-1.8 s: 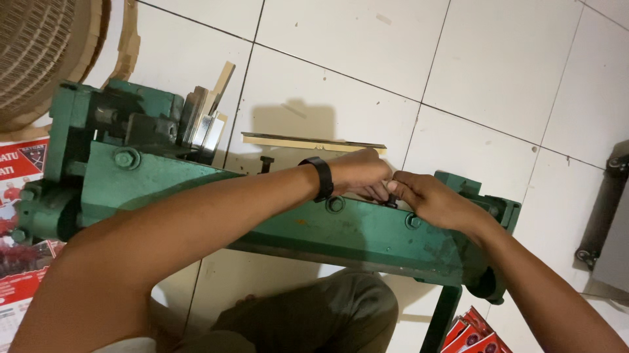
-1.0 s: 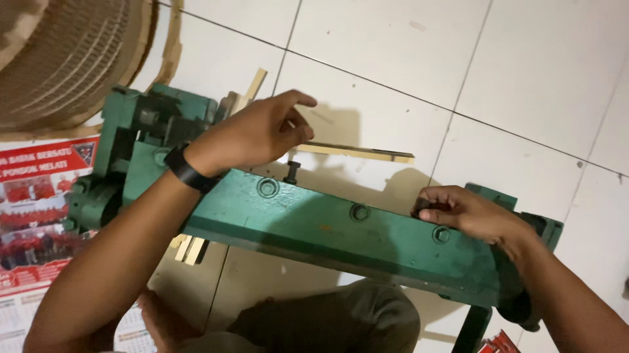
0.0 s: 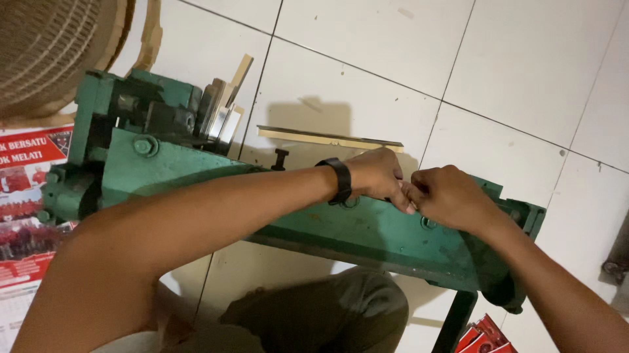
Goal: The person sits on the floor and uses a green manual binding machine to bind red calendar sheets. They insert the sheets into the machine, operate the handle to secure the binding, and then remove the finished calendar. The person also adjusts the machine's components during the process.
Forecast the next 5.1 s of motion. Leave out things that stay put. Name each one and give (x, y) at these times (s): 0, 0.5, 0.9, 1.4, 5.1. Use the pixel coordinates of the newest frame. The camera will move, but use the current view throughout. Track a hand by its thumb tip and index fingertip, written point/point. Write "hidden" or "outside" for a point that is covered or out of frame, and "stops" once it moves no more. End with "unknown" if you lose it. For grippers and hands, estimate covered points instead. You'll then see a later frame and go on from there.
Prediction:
left hand: (413, 217)/(401, 193) (412, 220)/(402, 203) (357, 208)/(329, 178) (269, 231)/(299, 214) (224, 251)/(219, 228)
right hand: (409, 194)/(422, 210) (410, 191)/(415, 210) (535, 309)/(565, 314) outside unknown

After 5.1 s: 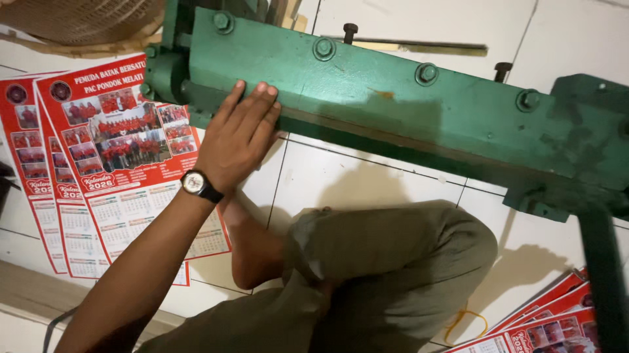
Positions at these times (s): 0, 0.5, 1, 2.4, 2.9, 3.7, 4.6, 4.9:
green machine lever handle: hidden (546, 303) (550, 332) outside stops
left hand: (288, 131)/(283, 107) (266, 128)/(276, 109) (263, 134)/(274, 112) (321, 80)/(317, 46) (332, 57)/(329, 50) (364, 42)/(328, 36) (359, 35)/(324, 57) (360, 26)/(328, 57)

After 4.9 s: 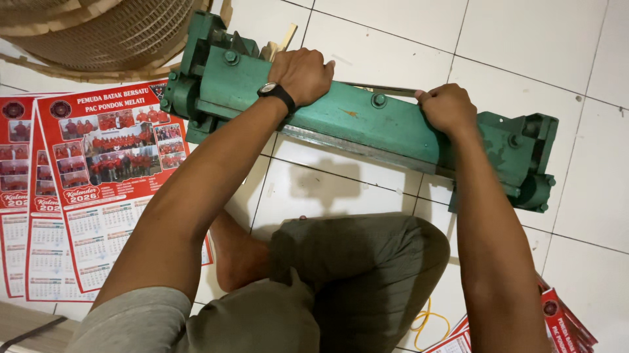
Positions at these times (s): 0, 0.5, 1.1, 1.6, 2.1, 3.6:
green machine lever handle: (524, 268) (524, 268) (524, 268) (524, 268) (481, 248) (504, 281)
left hand: (336, 68)/(312, 89) (339, 71)/(321, 83) (342, 61)/(322, 59) (346, 64)/(323, 78) (331, 72)/(319, 65) (315, 133)/(315, 129)
right hand: (419, 98)/(427, 117) (411, 105)/(419, 114) (424, 95)/(440, 106) (476, 159)/(512, 150) (527, 280)/(522, 284) (572, 300)/(557, 314)

